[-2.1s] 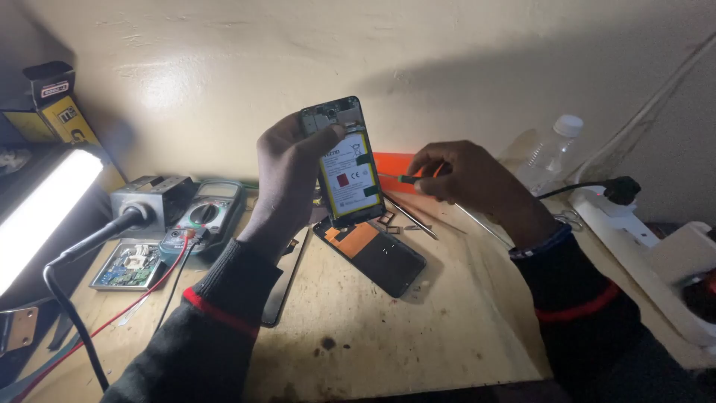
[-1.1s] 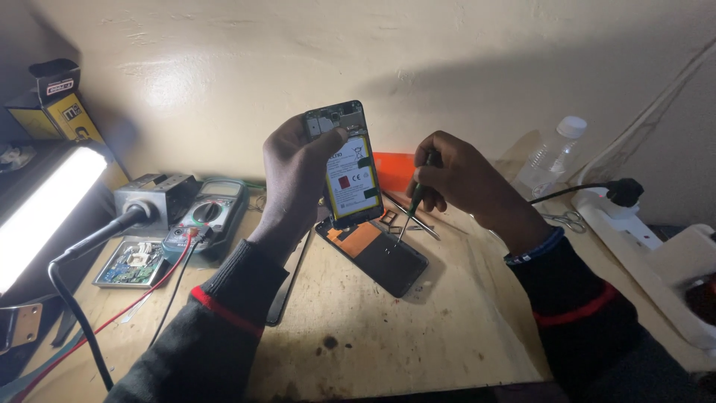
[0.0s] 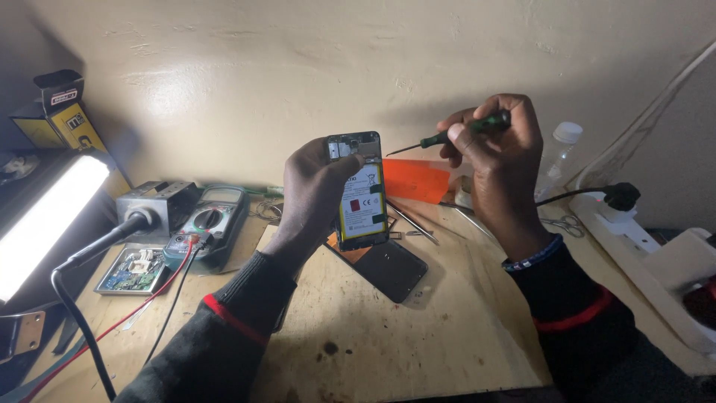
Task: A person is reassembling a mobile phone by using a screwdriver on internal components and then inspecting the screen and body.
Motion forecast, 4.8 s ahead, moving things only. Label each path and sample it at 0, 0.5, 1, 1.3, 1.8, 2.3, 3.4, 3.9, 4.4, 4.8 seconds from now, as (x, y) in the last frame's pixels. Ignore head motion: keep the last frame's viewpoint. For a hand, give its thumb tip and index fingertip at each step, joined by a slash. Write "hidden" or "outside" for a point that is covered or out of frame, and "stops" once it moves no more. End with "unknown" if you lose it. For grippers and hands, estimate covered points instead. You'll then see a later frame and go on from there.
opened smartphone with exposed battery: (359, 190) (359, 194) (358, 195) (358, 195) (358, 195) (352, 190) (347, 183) (345, 181) (351, 185) (347, 174)
green-handled screwdriver: (443, 137) (436, 144) (430, 148) (428, 149) (427, 149) (416, 159) (411, 153) (408, 154) (411, 154) (432, 159)
left hand: (357, 166)/(353, 154) (356, 167)/(351, 156) (354, 169)/(352, 161) (357, 170)/(354, 161) (355, 169)/(351, 160) (346, 164)/(340, 152) (344, 155)/(343, 140) (340, 153)/(343, 138) (349, 156)/(351, 143) (339, 148)/(340, 135)
right hand: (452, 123)/(480, 115) (443, 135)/(465, 127) (436, 145)/(455, 136) (434, 147)/(454, 136) (432, 148)/(449, 138) (410, 158)/(420, 153) (416, 150)/(421, 134) (415, 153)/(419, 147) (403, 158)/(419, 135) (425, 160)/(446, 137)

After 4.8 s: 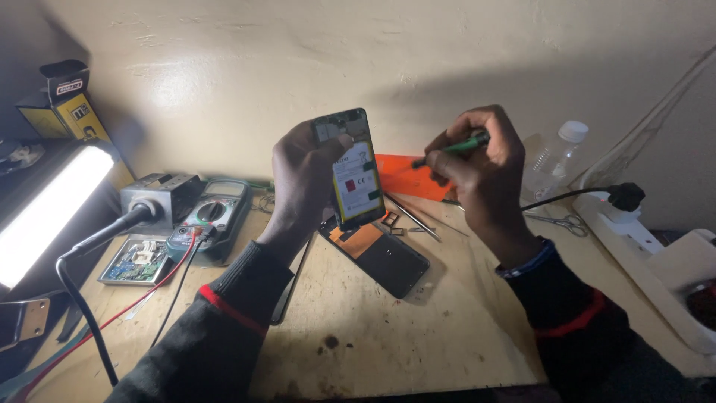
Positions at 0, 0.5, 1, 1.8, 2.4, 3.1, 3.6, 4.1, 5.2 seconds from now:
opened smartphone with exposed battery: (351, 169) (353, 164) (359, 169) (381, 193) (381, 195) (381, 195) (378, 194) stops
green-handled screwdriver: (436, 156) (408, 213) (415, 206) (428, 152) (425, 153) (425, 156) (417, 161) stops
left hand: (344, 142)/(345, 130) (342, 135)/(343, 129) (335, 124)/(346, 124) (357, 149)/(360, 145) (362, 149)/(367, 149) stops
right hand: (430, 156)/(451, 133) (405, 209)/(401, 188) (411, 202)/(411, 178) (420, 155)/(443, 151) (418, 159)/(439, 156) (417, 160)/(434, 160) (413, 165)/(422, 166) (410, 167)/(419, 169) (404, 166)/(419, 157)

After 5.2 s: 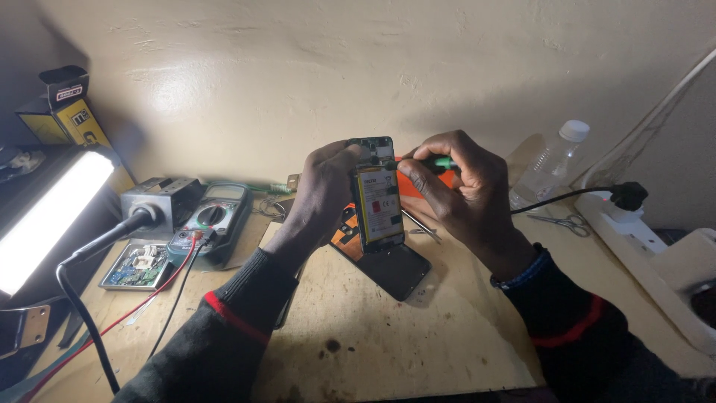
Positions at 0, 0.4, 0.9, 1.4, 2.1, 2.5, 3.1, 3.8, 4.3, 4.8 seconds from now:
opened smartphone with exposed battery: (376, 194) (376, 192) (378, 189) (377, 187) (375, 185) (350, 168) (359, 174) (357, 179) (364, 187) (366, 188)
green-handled screwdriver: (412, 163) (411, 160) (411, 161) (410, 160) (410, 155) (421, 196) (408, 216) (424, 186) (422, 158) (419, 158)
left hand: (360, 150)/(367, 147) (355, 160)/(363, 149) (357, 168)/(376, 157) (355, 173)/(367, 150) (358, 158)/(366, 144) (329, 135)/(338, 125) (334, 139)/(343, 135) (332, 141)/(340, 138) (344, 147)/(341, 143) (343, 148)/(340, 142)
right hand: (404, 168)/(418, 159) (410, 160)/(416, 145) (414, 158)/(418, 148) (417, 161)/(416, 147) (407, 160)/(420, 141) (419, 191)/(426, 177) (402, 208)/(401, 201) (424, 180)/(433, 172) (424, 152)/(436, 153) (421, 157)/(431, 156)

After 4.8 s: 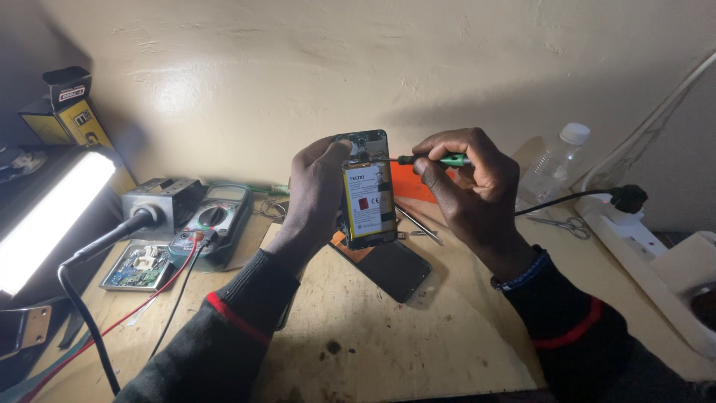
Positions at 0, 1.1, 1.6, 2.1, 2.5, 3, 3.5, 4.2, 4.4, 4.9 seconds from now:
opened smartphone with exposed battery: (367, 189) (369, 190) (371, 190) (370, 190) (374, 199) (383, 202) (381, 202) (378, 204) (378, 204) (371, 202)
green-handled screwdriver: (421, 160) (421, 157) (424, 156) (426, 156) (434, 146) (433, 146) (436, 148) stops
left hand: (344, 150)/(341, 144) (347, 145)/(342, 143) (344, 147)/(347, 147) (344, 146)/(347, 144) (353, 159)/(371, 143) (381, 163)/(384, 157) (376, 162)/(381, 158) (376, 165)/(379, 161) (374, 165)/(380, 159) (372, 169)/(374, 156)
right hand: (422, 158)/(432, 158) (426, 156)/(436, 153) (425, 155)/(437, 154) (427, 156)/(437, 156) (436, 145)/(451, 141) (433, 145)/(452, 140) (438, 143)/(455, 142) (431, 150)/(448, 148) stops

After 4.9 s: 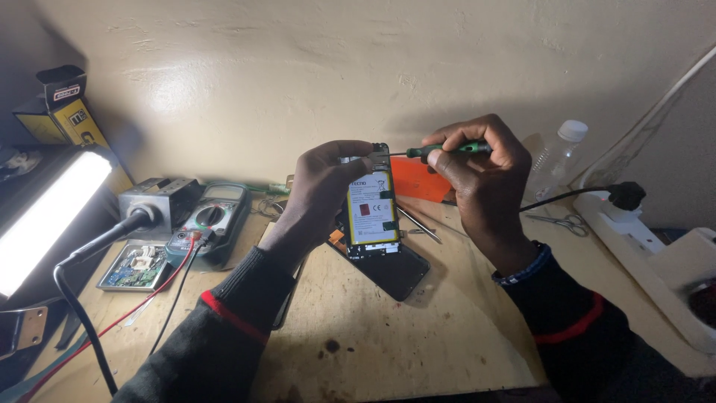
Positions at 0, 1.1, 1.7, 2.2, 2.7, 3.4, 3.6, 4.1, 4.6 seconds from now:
opened smartphone with exposed battery: (369, 200) (366, 196) (365, 196) (361, 195) (359, 193) (358, 189) stops
green-handled screwdriver: (431, 150) (421, 163) (418, 164) (410, 167) (412, 161) (412, 156) stops
left hand: (370, 167)/(372, 154) (362, 163)/(367, 149) (364, 161)/(373, 148) (356, 156)/(370, 146) (352, 155)/(372, 140) (346, 152)/(368, 134) (346, 153)/(368, 134) (345, 151)/(367, 135) (341, 146)/(364, 129)
right hand: (430, 149)/(446, 148) (424, 159)/(432, 163) (421, 161)/(426, 164) (403, 175)/(419, 164) (414, 160)/(413, 147) (414, 153)/(422, 145) (414, 155)/(416, 144) (418, 155)/(424, 147) (414, 155)/(422, 149)

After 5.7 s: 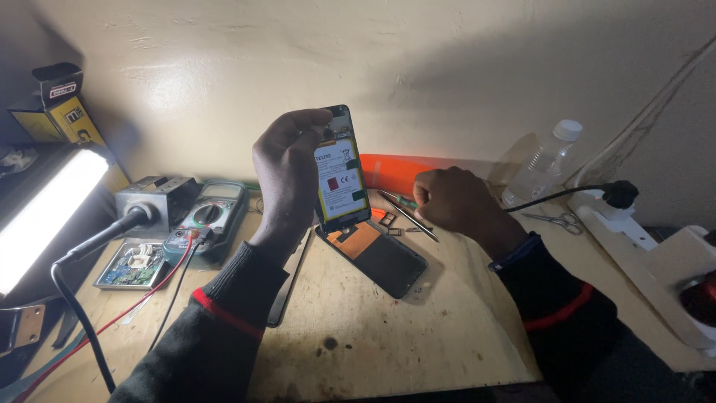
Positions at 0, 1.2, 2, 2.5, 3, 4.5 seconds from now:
opened smartphone with exposed battery: (339, 168) (361, 183) (371, 190) (376, 192) (370, 173) (339, 143)
left hand: (315, 144)/(334, 117) (368, 157)/(350, 124) (382, 161)/(371, 128) (386, 159)/(377, 128) (374, 158)/(365, 124) (330, 112)/(361, 112)
right hand: (432, 206)/(425, 210) (390, 183)/(379, 177) (401, 159)/(396, 162) (405, 157)/(400, 165) (381, 188)/(378, 164) (394, 239)/(404, 242)

